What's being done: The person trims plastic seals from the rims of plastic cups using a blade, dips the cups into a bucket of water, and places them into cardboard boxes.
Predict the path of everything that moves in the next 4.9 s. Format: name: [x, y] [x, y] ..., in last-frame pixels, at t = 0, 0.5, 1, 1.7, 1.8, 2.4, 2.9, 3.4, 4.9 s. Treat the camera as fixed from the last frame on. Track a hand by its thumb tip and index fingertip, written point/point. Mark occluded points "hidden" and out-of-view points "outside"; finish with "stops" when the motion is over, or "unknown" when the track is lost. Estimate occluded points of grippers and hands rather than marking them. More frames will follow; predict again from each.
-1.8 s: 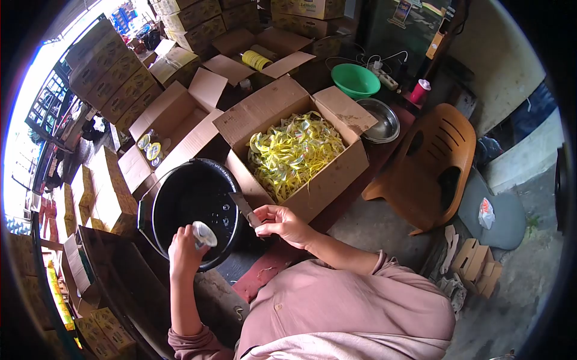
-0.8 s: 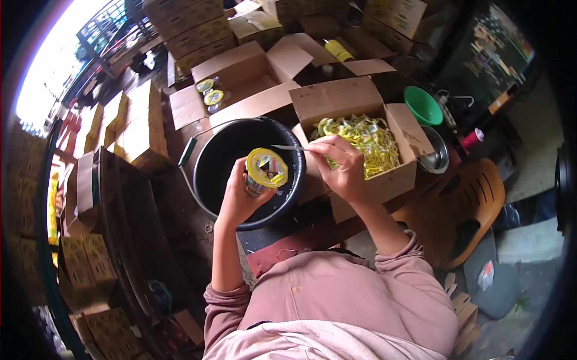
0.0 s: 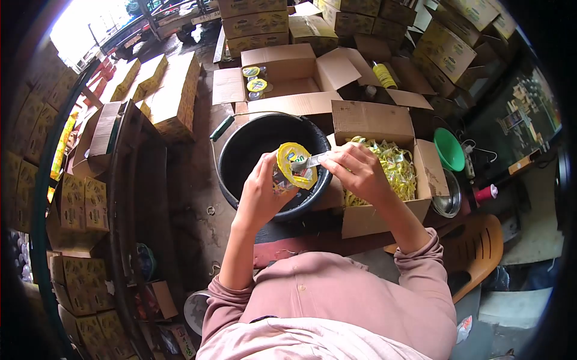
clear plastic cup with yellow rim: [293, 168] [293, 167] [298, 172] [306, 180] [320, 174] [400, 187] [406, 172] [414, 168] [429, 177]
flat metal blade: [311, 162] [306, 162] [313, 153] [320, 157] [341, 151] [418, 180] [428, 160] [433, 157] [445, 167]
left hand: [296, 185]/[282, 154] [301, 185]/[285, 158] [305, 193]/[300, 168] [304, 201]/[323, 183] [324, 193]/[325, 165] [403, 207]/[398, 180] [411, 192]/[407, 171] [417, 185]/[413, 160] [435, 192]/[429, 174]
right hand: [333, 171]/[326, 160] [330, 168]/[313, 151] [322, 159]/[310, 137] [328, 166]/[320, 145] [345, 163]/[337, 143] [419, 188]/[421, 173] [426, 171]/[431, 156] [431, 165]/[437, 149] [444, 170]/[450, 156]

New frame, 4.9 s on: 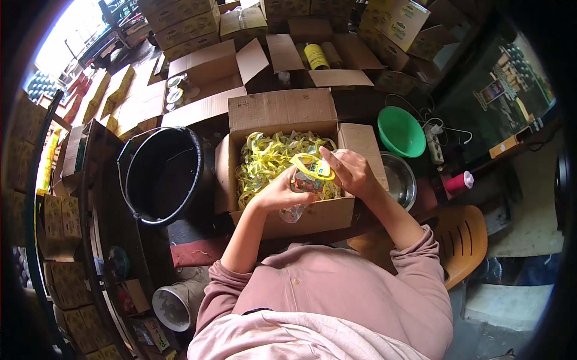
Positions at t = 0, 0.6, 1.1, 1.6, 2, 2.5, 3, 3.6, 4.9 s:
clear plastic cup with yellow rim: [307, 177] [304, 173] [302, 159] [309, 176] [311, 181] [290, 175] [274, 145] [277, 143] [294, 154]
flat metal blade: [324, 162] [316, 146] [316, 141] [314, 157] [309, 161] [317, 133] [332, 141] [321, 144] [322, 143]
left hand: [313, 198]/[313, 172] [299, 197]/[320, 185] [310, 180]/[304, 150] [315, 202]/[321, 190] [295, 203]/[329, 197] [278, 196]/[311, 178] [293, 162]/[268, 130] [293, 162]/[263, 132] [316, 173]/[286, 137]
right hand: [330, 166]/[323, 147] [322, 150]/[314, 130] [323, 144]/[311, 124] [320, 158]/[310, 140] [312, 166]/[308, 154] [340, 147]/[321, 126] [332, 156]/[333, 145] [319, 155]/[322, 150] [320, 159]/[324, 146]

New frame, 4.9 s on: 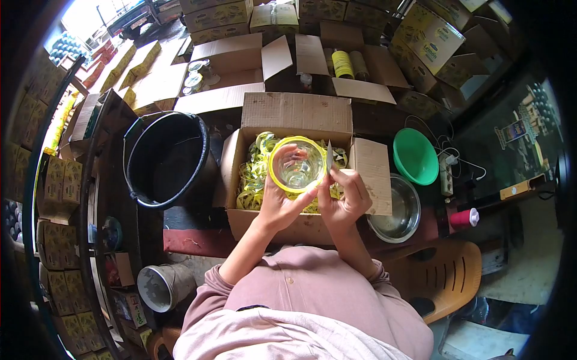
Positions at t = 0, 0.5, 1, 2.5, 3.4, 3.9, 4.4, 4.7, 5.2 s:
clear plastic cup with yellow rim: [298, 166] [296, 170] [292, 172] [296, 169] [300, 170] [300, 171] [303, 177] [304, 177] [300, 162]
left hand: [317, 190]/[293, 146] [309, 197]/[297, 150] [305, 201]/[296, 153] [293, 195]/[301, 149] [316, 199]/[303, 149] [310, 198]/[303, 154] [310, 203]/[306, 156] [311, 204]/[309, 158] [310, 188]/[301, 147]
right hand: [324, 175]/[330, 163] [328, 172]/[332, 163] [324, 179]/[328, 172] [326, 183]/[332, 181] [330, 180]/[333, 174] [333, 176]/[339, 172] [331, 177]/[335, 172] [334, 178]/[336, 173] [329, 167]/[334, 162]

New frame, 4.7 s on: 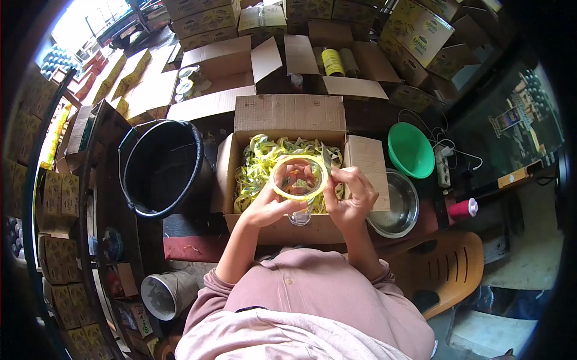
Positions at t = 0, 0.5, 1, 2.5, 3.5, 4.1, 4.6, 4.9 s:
clear plastic cup with yellow rim: [298, 178] [293, 164] [285, 165] [299, 180] [297, 176] [298, 176] [285, 163] [288, 165]
flat metal blade: [326, 159] [323, 150] [318, 158] [325, 158] [322, 153] [322, 158] [321, 163] [317, 170]
left hand: [307, 205]/[302, 159] [305, 189]/[294, 148] [306, 183]/[286, 146] [311, 203]/[306, 165] [314, 199]/[297, 159] [312, 199]/[298, 159] [302, 183]/[282, 146] [309, 185]/[284, 148]
right hand: [328, 178]/[330, 172] [323, 167]/[327, 162] [318, 175]/[322, 168] [326, 175]/[330, 170] [324, 172]/[326, 166] [323, 173]/[324, 163] [320, 178]/[324, 173] [317, 181]/[320, 177]

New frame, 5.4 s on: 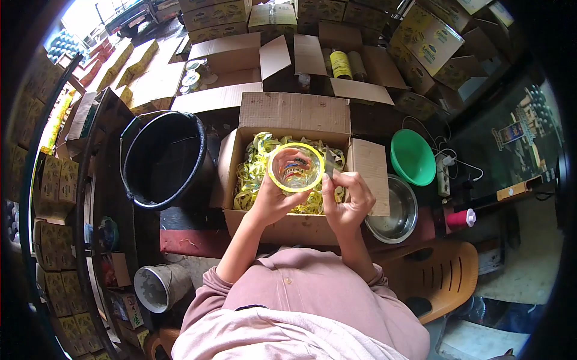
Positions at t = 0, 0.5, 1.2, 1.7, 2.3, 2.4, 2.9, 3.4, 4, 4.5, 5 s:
clear plastic cup with yellow rim: [296, 167] [298, 169] [296, 171] [306, 182] [302, 164] [303, 164] [302, 167] [312, 185] [290, 183] [277, 186] [308, 183]
flat metal blade: [329, 164] [326, 163] [329, 169] [332, 157] [332, 166] [334, 167] [329, 170] [340, 163] [320, 184] [306, 180] [339, 171]
left hand: [310, 192]/[296, 150] [307, 192]/[297, 154] [314, 194]/[298, 154] [314, 208]/[310, 164] [314, 188]/[304, 149] [315, 189]/[304, 148] [311, 192]/[297, 148] [321, 211]/[310, 164] [295, 209]/[289, 164] [281, 212]/[277, 167] [315, 212]/[306, 165]
right hand: [328, 179]/[332, 177] [326, 174]/[329, 167] [327, 183]/[332, 180] [330, 177]/[335, 173] [330, 179]/[335, 175] [330, 180]/[335, 177] [326, 184]/[332, 180] [338, 181]/[344, 175] [316, 202]/[323, 199] [304, 194]/[308, 192] [336, 189]/[341, 186]

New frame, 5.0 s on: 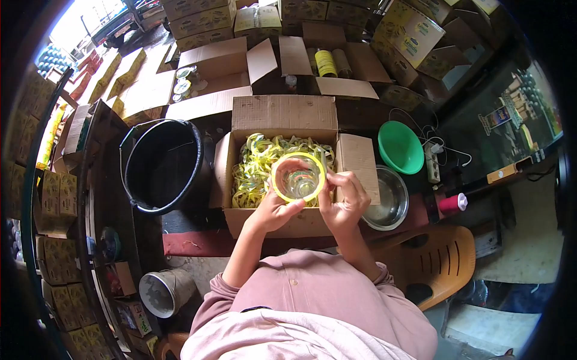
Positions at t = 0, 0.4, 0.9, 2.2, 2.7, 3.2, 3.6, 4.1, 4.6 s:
clear plastic cup with yellow rim: [298, 177] [295, 172] [289, 171] [291, 173] [290, 170] [289, 167] [288, 164] [288, 169] [288, 170]
flat metal blade: [325, 165] [327, 164] [311, 149] [314, 154] [313, 153] [321, 147] [311, 167] [313, 162] [319, 162]
left hand: [306, 202]/[296, 161] [300, 193]/[293, 157] [295, 193]/[289, 154] [307, 192]/[296, 157] [305, 191]/[295, 157] [305, 186]/[295, 150] [304, 184]/[289, 147] stops
right hand: [323, 180]/[327, 178] [325, 178]/[330, 178] [315, 166]/[316, 159] [312, 170]/[319, 167] [314, 168]/[315, 161] [319, 162]/[322, 159] [311, 176]/[313, 168] [313, 177]/[315, 168] [316, 176]/[322, 174]

